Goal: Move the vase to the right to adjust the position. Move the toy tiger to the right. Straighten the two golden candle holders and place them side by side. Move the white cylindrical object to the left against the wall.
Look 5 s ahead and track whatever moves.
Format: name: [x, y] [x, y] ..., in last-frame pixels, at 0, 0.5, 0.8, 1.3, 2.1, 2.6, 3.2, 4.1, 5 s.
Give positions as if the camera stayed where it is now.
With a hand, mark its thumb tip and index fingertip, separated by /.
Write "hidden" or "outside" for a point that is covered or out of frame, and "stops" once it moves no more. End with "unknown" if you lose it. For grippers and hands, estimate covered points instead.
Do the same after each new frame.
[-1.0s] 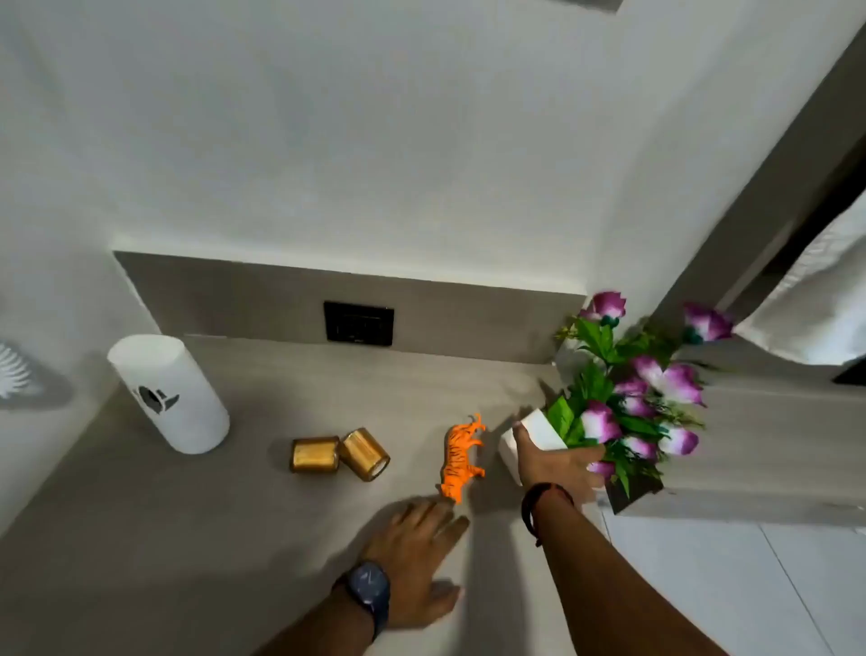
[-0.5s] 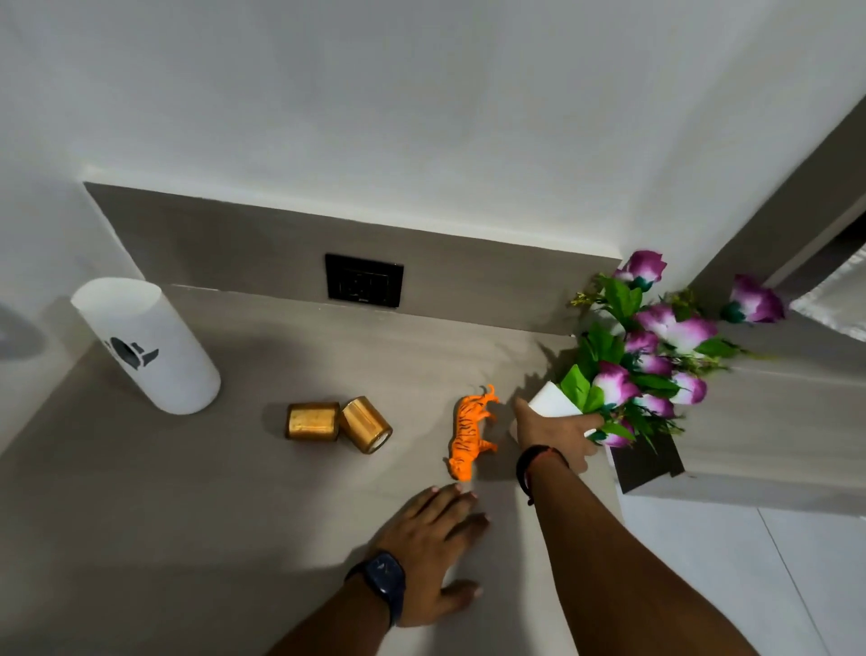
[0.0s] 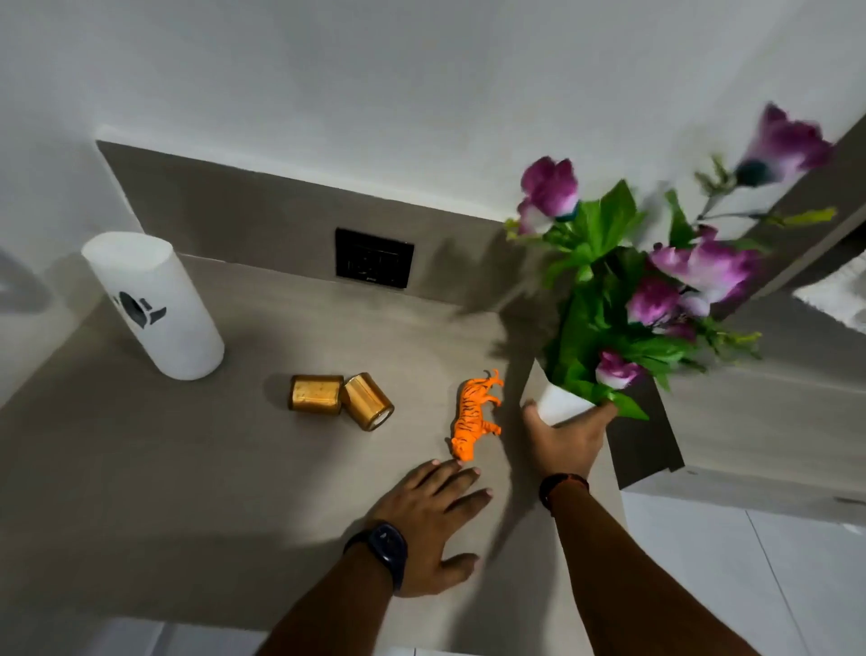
white vase with purple flowers: [606, 318] [598, 311] [589, 314] [584, 328] stops
orange toy tiger: [471, 415] [471, 415] [471, 415] [471, 415] [478, 375] [484, 389] stops
golden candle holder: [317, 394] [317, 394] [317, 394] [317, 394] [317, 394] [317, 394] [330, 366] [328, 358] [328, 358]
golden candle holder: [367, 402] [367, 402] [367, 402] [367, 402] [367, 402] [367, 402] [382, 359] [390, 361] [390, 361]
white cylindrical air freshener: [156, 307] [156, 307] [156, 307] [156, 307] [156, 307] [156, 307] [156, 307] [156, 307] [134, 232]
left hand: [480, 554]/[491, 483] [481, 551]/[491, 484] [479, 552]/[490, 485] [475, 557]/[476, 495] [478, 505]/[455, 430] [413, 467]/[395, 441] [343, 377]/[329, 351] [195, 378]/[182, 391] [181, 268]/[124, 241]
right hand: [529, 401]/[582, 400] [527, 399]/[595, 395] [522, 395]/[566, 397] [496, 405]/[519, 421] [479, 355]/[467, 383] [411, 361]/[423, 345] [362, 378]/[386, 349] [244, 380]/[246, 353] [206, 388]/[240, 340]

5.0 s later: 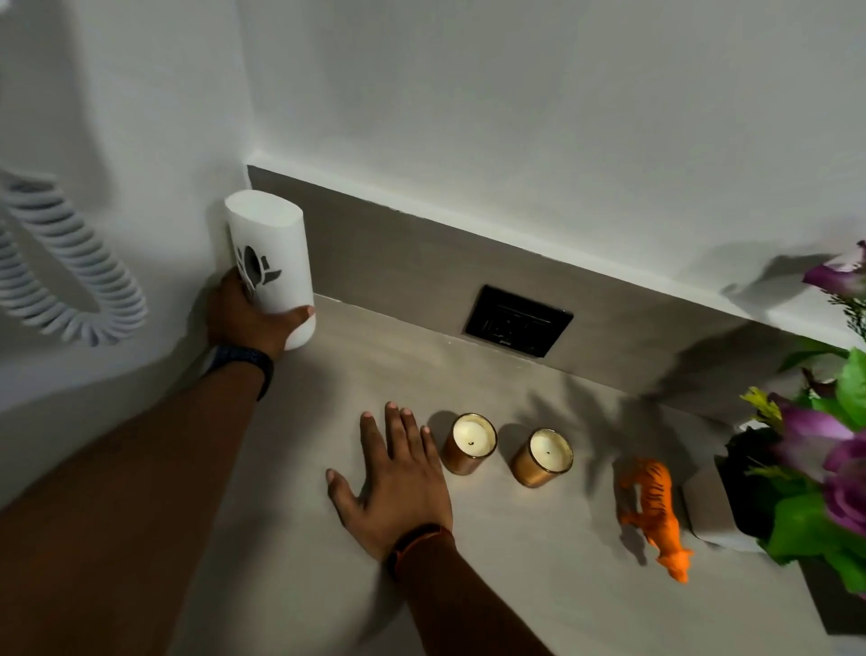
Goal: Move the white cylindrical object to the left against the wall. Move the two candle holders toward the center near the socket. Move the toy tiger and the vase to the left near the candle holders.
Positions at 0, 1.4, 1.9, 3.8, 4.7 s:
white vase with purple flowers: [805, 480] [805, 480] [805, 480] [795, 411] [770, 382]
orange toy tiger: [658, 515] [658, 515] [658, 515] [631, 446] [633, 414]
golden candle holder: [468, 444] [472, 421] [473, 349] [480, 355] [480, 355]
golden candle holder: [543, 457] [544, 437] [544, 376] stops
left hand: [312, 311]/[257, 274] [489, 447]/[463, 406] [486, 371]/[463, 342] [648, 458]/[622, 456] [674, 418]/[620, 416]
right hand: [333, 467]/[369, 405] [518, 444]/[557, 425] [520, 381]/[553, 371] [690, 471]/[722, 474] [692, 474]/[776, 440]

